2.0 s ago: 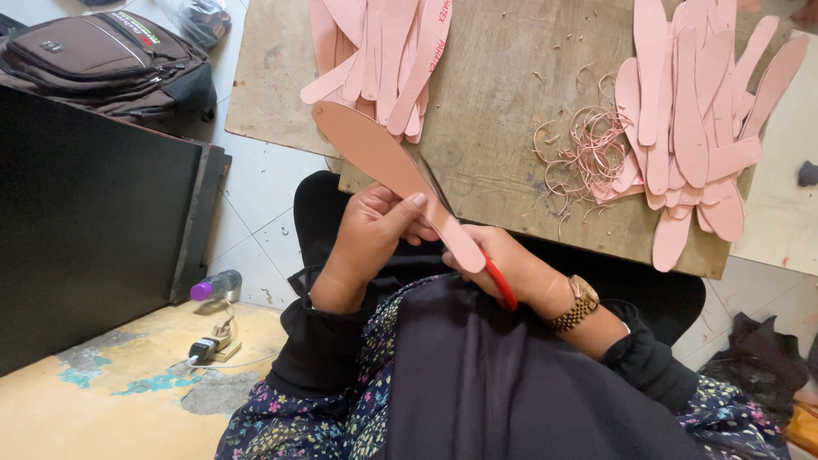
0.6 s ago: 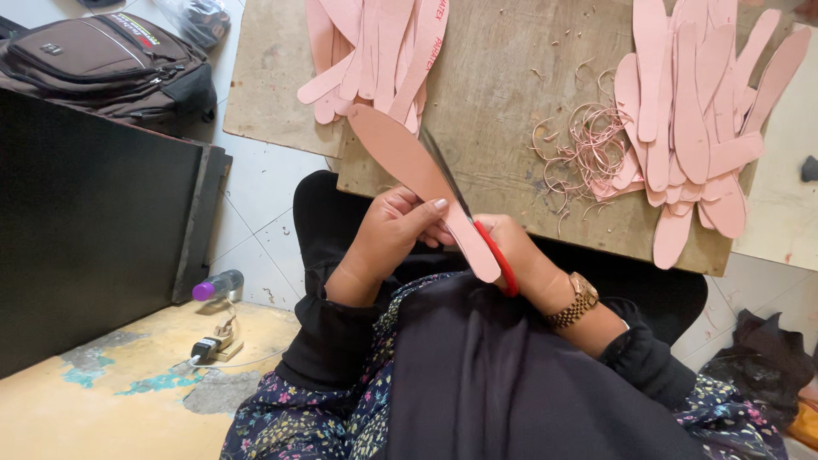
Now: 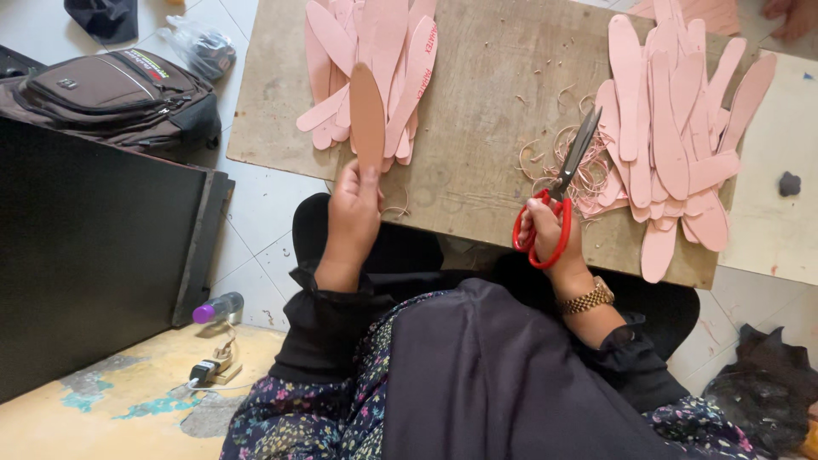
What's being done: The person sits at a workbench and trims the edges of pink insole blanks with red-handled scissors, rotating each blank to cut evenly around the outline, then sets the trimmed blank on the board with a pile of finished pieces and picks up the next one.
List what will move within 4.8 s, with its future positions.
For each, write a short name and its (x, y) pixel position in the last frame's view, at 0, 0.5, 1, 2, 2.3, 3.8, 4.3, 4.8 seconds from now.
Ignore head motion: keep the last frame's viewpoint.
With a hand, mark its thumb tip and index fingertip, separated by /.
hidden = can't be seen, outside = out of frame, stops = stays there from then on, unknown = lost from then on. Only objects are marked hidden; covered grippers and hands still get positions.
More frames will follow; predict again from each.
red-handled scissors: (560, 188) (562, 193) (651, 113) (695, 152) (690, 173) (496, 212) (491, 214) (472, 218)
pink insole blank: (367, 125) (366, 75) stops
pink insole blank: hidden hidden hidden (684, 78) (665, 96) (444, 148) (412, 227) (427, 261)
left hand: (371, 168)/(378, 167) (435, 149)/(397, 104) (511, 205)/(479, 149) (459, 231)/(408, 184) (537, 231)/(502, 165) (438, 163)/(453, 158) (407, 160)/(411, 152) (430, 196)/(429, 186)
right hand: (532, 199)/(527, 214) (530, 205)/(525, 216) (639, 122)/(654, 131) (651, 160)/(672, 158) (632, 178)/(658, 185) (472, 241)/(489, 237) (467, 247)/(477, 240) (455, 243)/(442, 230)

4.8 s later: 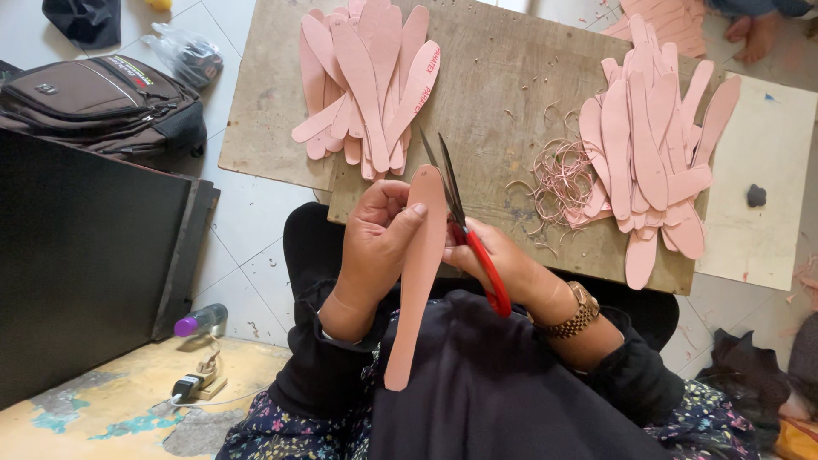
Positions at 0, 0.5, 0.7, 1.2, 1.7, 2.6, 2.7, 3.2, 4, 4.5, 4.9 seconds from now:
red-handled scissors: (461, 226) (460, 230) (460, 231) (459, 233) (461, 233) (468, 228) (480, 214) (516, 188) (461, 225) (452, 241) (450, 242)
pink insole blank: (419, 268) (426, 277) (427, 278) (427, 279) (430, 280) (404, 278) (401, 274) (430, 254) (372, 128) (361, 130) (339, 155)
left hand: (422, 205)/(420, 195) (423, 210)/(422, 207) (423, 209)/(422, 207) (424, 210)/(420, 210) (423, 208)/(419, 209) (413, 207)/(410, 206) (411, 206)/(410, 204) (444, 230)/(444, 217) (404, 184)/(407, 170) (404, 190)/(385, 165) (399, 195)/(380, 186)
right hand: (445, 251)/(433, 238) (451, 255)/(453, 262) (453, 257)/(459, 275) (453, 255)/(455, 273) (451, 253)/(455, 274) (458, 243)/(477, 274) (462, 235)/(468, 262) (476, 211)/(467, 208) (436, 251)/(447, 250) (435, 277)/(440, 268) (437, 276)/(435, 269)

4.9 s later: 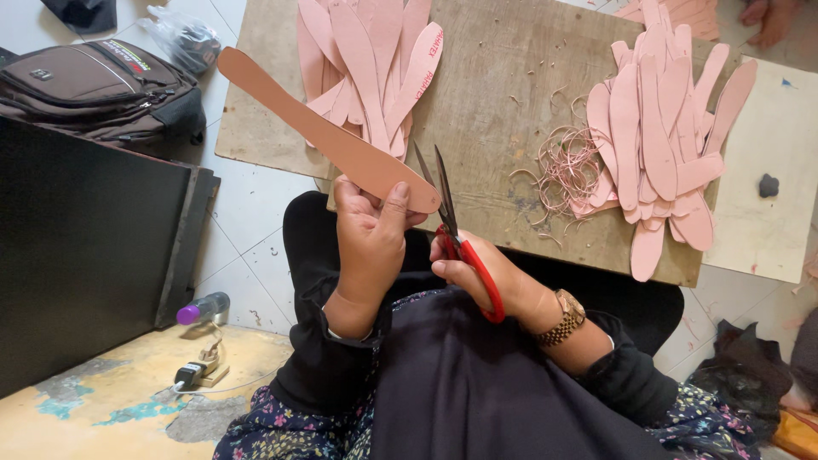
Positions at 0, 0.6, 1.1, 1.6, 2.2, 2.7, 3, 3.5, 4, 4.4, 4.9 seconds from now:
pink insole blank: (339, 143) (336, 148) (329, 153) (320, 156) (322, 161) (318, 156) (319, 155) (319, 152) (331, 134) (363, 137) (352, 114)
left hand: (400, 184)/(381, 175) (397, 184)/(380, 176) (394, 186)/(376, 175) (391, 188)/(373, 178) (392, 191)/(372, 177) (390, 192)/(370, 178) (390, 192)/(370, 179) (388, 193)/(368, 181) (393, 190)/(375, 173) (403, 204)/(392, 180) (342, 164)/(331, 149)
right hand: (438, 267)/(437, 260) (436, 269)/(436, 257) (433, 262)/(439, 261) (435, 259)/(440, 260) (434, 266)/(430, 261) (434, 261)/(440, 263) (435, 261)/(443, 266) (434, 263)/(444, 275) (436, 258)/(446, 273) (439, 254)/(459, 252) (442, 261)/(475, 244)

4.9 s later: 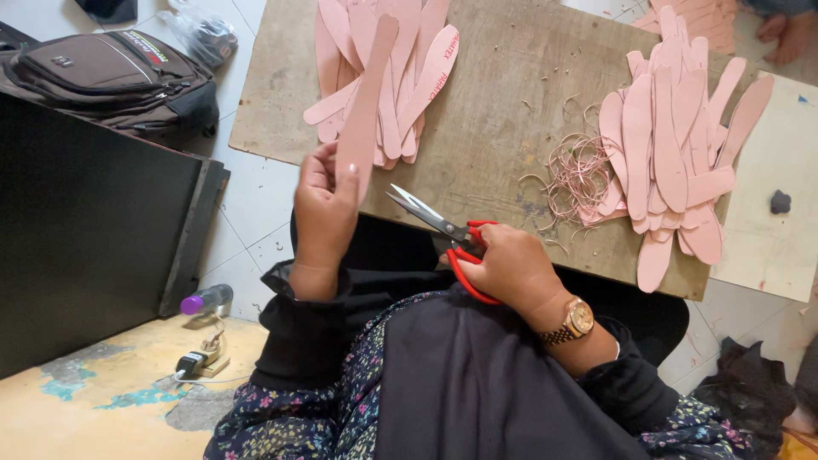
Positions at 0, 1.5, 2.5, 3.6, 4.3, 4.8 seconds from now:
red-handled scissors: (460, 236) (502, 215) (584, 168) (669, 145) (489, 160) (504, 169)
pink insole blank: (364, 112) (383, 109) (383, 109) (407, 69) (371, 80) (372, 116)
pink insole blank: hidden hidden hidden (694, 115) (496, 130) (484, 162)
small bunch of pink insole blanks: hidden hidden hidden (685, 130) (499, 128) (494, 138)
pile of pink insoles: (381, 77) (381, 77) (381, 77) (387, 85) (357, 86) (350, 88)
left hand: (351, 162)/(342, 146) (250, 64)/(240, 103) (248, 128)/(233, 123) (446, 145)/(444, 112) (414, 137)/(412, 100) (487, 195)/(476, 184)
right hand: (446, 262)/(480, 247) (494, 231)/(504, 220) (574, 191)/(587, 189) (649, 155)/(679, 163) (471, 182)/(503, 176) (503, 195)/(516, 193)

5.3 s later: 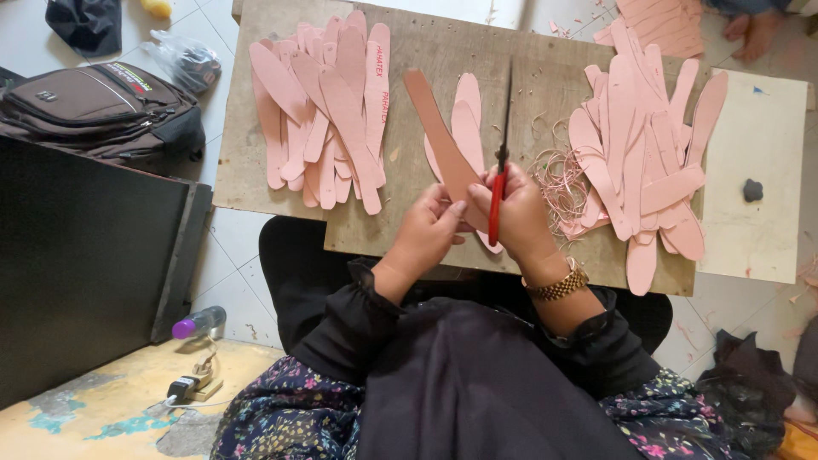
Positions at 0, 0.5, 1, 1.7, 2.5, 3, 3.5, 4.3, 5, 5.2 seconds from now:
red-handled scissors: (501, 166) (459, 195) (455, 217) (455, 215) (453, 225) (450, 226) (448, 225) (439, 231) stops
pink insole blank: (447, 153) (347, 115) (344, 137) (334, 144) (327, 134) (351, 130) (351, 119) (333, 121) (334, 130) (332, 130)
left hand: (460, 201)/(463, 192) (398, 172)/(394, 162) (406, 178)/(404, 167) (409, 185)/(402, 173) (403, 188)/(396, 173) (402, 185)/(412, 173) (402, 185)/(408, 172) (378, 183)/(384, 174) (387, 192)/(391, 182) (388, 194)/(392, 184)
right hand: (470, 184)/(484, 180) (435, 233)/(469, 206) (443, 245)/(439, 232) (445, 237)/(440, 240) (444, 243)/(452, 260) (447, 241)/(457, 269) (443, 247)/(448, 251) (450, 248)/(432, 263) (437, 260)/(437, 261) (436, 258)/(438, 265)

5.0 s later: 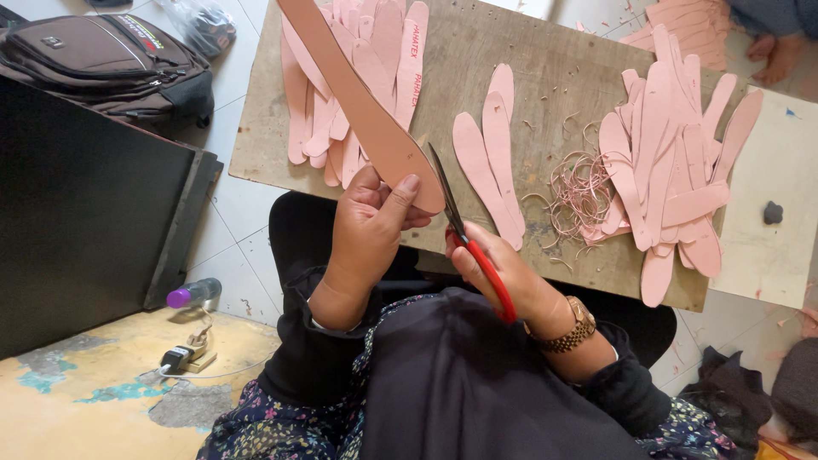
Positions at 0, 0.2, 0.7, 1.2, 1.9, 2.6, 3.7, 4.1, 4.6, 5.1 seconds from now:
pink insole blank: (362, 109) (360, 109) (354, 110) (355, 114) (352, 111) (355, 118) (365, 132) (365, 136) (381, 139) (378, 139)
right hand: (453, 252)/(450, 254) (452, 251)/(452, 257) (450, 247)/(458, 259) (459, 262)/(464, 268) (453, 251)/(463, 262) (448, 253)/(463, 267) (449, 255)/(463, 270) (445, 255)/(465, 270) (453, 247)/(465, 271) (447, 250)/(458, 267)

